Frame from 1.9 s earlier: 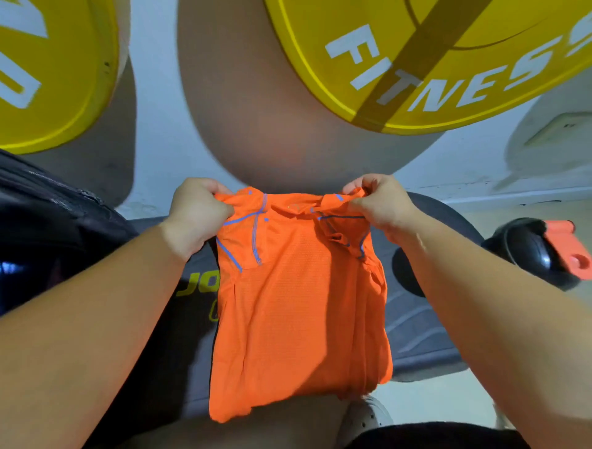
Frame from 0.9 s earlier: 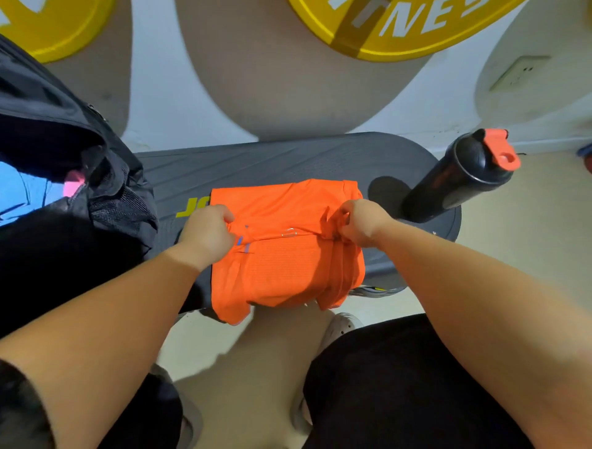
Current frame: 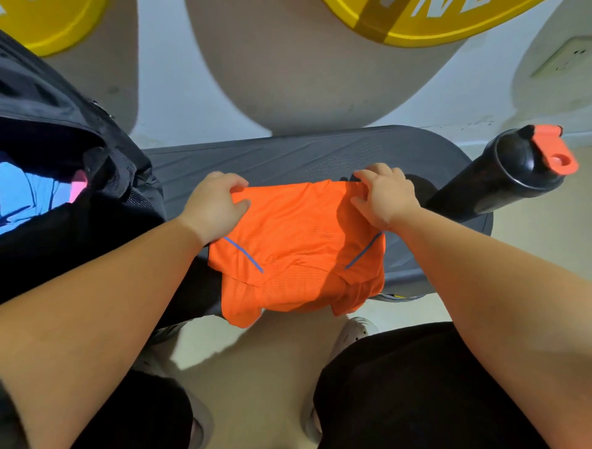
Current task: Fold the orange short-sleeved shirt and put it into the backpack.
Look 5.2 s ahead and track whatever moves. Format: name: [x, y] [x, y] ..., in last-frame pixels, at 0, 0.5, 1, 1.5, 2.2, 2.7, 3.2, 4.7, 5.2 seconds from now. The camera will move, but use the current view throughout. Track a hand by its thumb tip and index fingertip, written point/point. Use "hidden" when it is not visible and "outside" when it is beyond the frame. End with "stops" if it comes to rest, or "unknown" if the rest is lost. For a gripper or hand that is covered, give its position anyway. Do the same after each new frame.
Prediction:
orange short-sleeved shirt: [298, 248] [297, 244] [289, 197] [289, 227] [289, 241] [291, 238] [290, 239] [300, 238] [302, 237]
left hand: [247, 203]/[245, 187] [239, 193]/[235, 187] [217, 107]/[213, 105] [213, 211]/[223, 204] [243, 293]/[229, 285] [269, 242]/[258, 204] [266, 244]/[223, 200] [229, 245]/[211, 203] [230, 247]/[232, 221]
right hand: [354, 198]/[356, 176] [353, 186]/[358, 179] [354, 102]/[357, 98] [362, 210]/[370, 204] [380, 256]/[372, 254] [283, 223]/[301, 189] [331, 221]/[349, 189] [267, 243]/[280, 203] [266, 245]/[281, 206]

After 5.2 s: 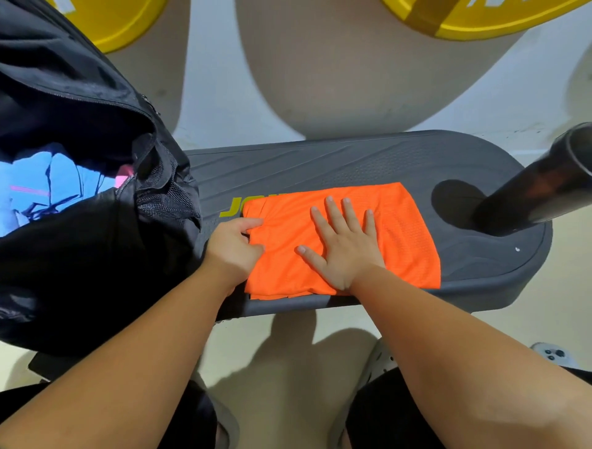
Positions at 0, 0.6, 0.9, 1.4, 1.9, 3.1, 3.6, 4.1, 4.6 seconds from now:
orange short-sleeved shirt: [338, 241] [396, 245] [394, 244] [384, 239] [380, 244] [381, 226] [374, 244] [377, 246] [362, 244]
left hand: [262, 247]/[266, 222] [396, 222]/[400, 208] [396, 216]/[405, 200] [424, 268]/[398, 208] [361, 236]/[340, 206] [353, 201]/[365, 189] [344, 265]/[342, 259] [371, 262]/[382, 227] [353, 245]/[324, 204]
right hand: [300, 246]/[315, 208] [440, 153]/[408, 179] [430, 201]/[413, 201] [415, 230]/[406, 200] [404, 201]/[388, 190] [416, 203]/[420, 191] [404, 270]/[405, 265] [394, 205]/[398, 203] [385, 240]/[387, 213]

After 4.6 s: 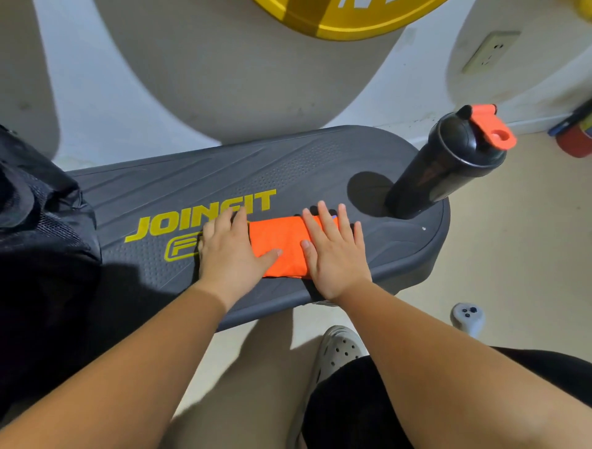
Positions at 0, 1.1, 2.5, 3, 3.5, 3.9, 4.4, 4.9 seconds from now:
orange short-sleeved shirt: [287, 246] [224, 244] [259, 232] [258, 238] [262, 237] [219, 240] outside outside
left hand: [277, 249]/[243, 211] [194, 254]/[182, 233] [273, 251]/[261, 212] [260, 241]/[264, 218] [270, 250]/[280, 222] [224, 256]/[244, 222] outside outside
right hand: [307, 240]/[307, 212] [216, 292]/[234, 231] [276, 225]/[264, 233] [265, 240]/[269, 215] [278, 259]/[272, 220] [273, 263]/[244, 218] [42, 223]/[19, 199] outside

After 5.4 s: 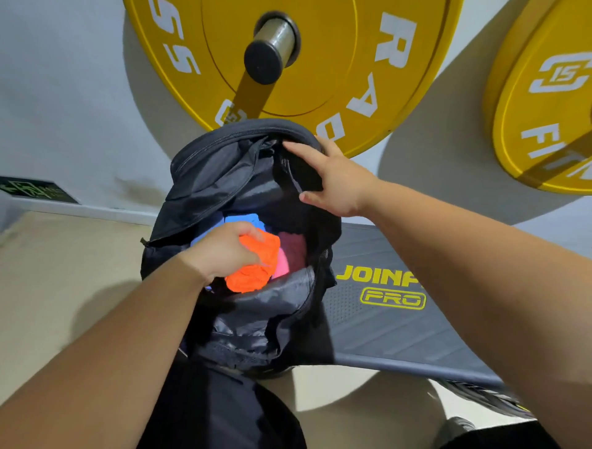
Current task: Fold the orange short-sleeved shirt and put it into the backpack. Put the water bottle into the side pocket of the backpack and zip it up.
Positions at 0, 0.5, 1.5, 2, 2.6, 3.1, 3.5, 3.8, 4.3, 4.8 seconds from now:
orange short-sleeved shirt: [253, 261] [279, 241] [281, 246] [280, 240] [282, 246] stops
black backpack: [242, 245] [242, 245] [242, 245] [242, 245] [242, 245] [242, 245] [242, 245] [242, 245] [236, 245] [218, 248]
black water bottle with orange cap: outside outside outside outside outside outside outside [534, 264] [406, 237] [372, 258]
left hand: [259, 260]/[264, 242] [289, 240]/[283, 222] [282, 251]/[282, 228] [288, 243]/[287, 223] [496, 273]/[483, 247] outside outside outside [365, 208]/[364, 171] [264, 240]/[267, 240]
right hand: [301, 196]/[287, 141] [314, 198]/[295, 142] [318, 199]/[313, 160] [330, 215]/[325, 179] [545, 265]/[551, 239] outside outside outside [421, 243]/[448, 201] [371, 265]/[393, 229]

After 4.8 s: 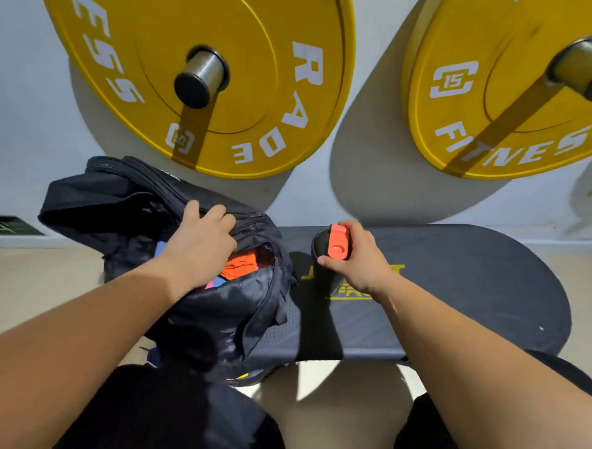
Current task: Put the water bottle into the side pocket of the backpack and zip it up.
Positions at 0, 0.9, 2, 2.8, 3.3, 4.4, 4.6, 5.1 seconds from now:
black backpack: [190, 264] [186, 277] [188, 282] [184, 282] [184, 284] [180, 283] stops
black water bottle with orange cap: [330, 256] [329, 219] [251, 209] [241, 204] [264, 210] [246, 220] [233, 223] [230, 226]
left hand: [218, 248]/[223, 248] [273, 278]/[253, 284] [260, 222]/[212, 172] [250, 204]/[190, 170] [283, 214]/[215, 177] [259, 225]/[202, 184] [246, 227]/[189, 186] [244, 226]/[187, 187]
right hand: [320, 261]/[338, 226] [324, 207]/[342, 182] [277, 254]/[271, 251] [296, 249]/[284, 243] [311, 259]/[304, 247] [294, 246]/[284, 246] [285, 260]/[279, 255] [302, 247]/[289, 245]

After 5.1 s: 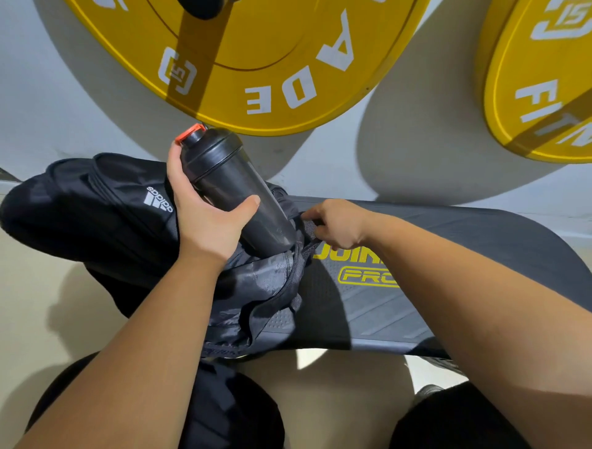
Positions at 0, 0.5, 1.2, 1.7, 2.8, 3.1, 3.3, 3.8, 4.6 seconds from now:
black backpack: [171, 248] [192, 250] [195, 251] [196, 251] [200, 250] [205, 249] [210, 251] stops
black water bottle with orange cap: [236, 192] [278, 182] [294, 183] [292, 189] [297, 191] [314, 191] [316, 195] [339, 204] [331, 217]
left hand: [258, 197]/[186, 140] [303, 181]/[221, 153] [321, 206]/[260, 145] [313, 206]/[255, 146] [324, 191]/[253, 159] [324, 193]/[287, 158] [321, 193]/[286, 165] [341, 224]/[359, 157] [339, 243]/[345, 201]
right hand: [322, 226]/[305, 222] [339, 238]/[318, 225] [347, 227]/[336, 214] [349, 232]/[334, 229] [352, 222]/[348, 202] [353, 222]/[346, 202] [353, 227]/[345, 206] [355, 243]/[352, 231] [358, 229]/[352, 220]

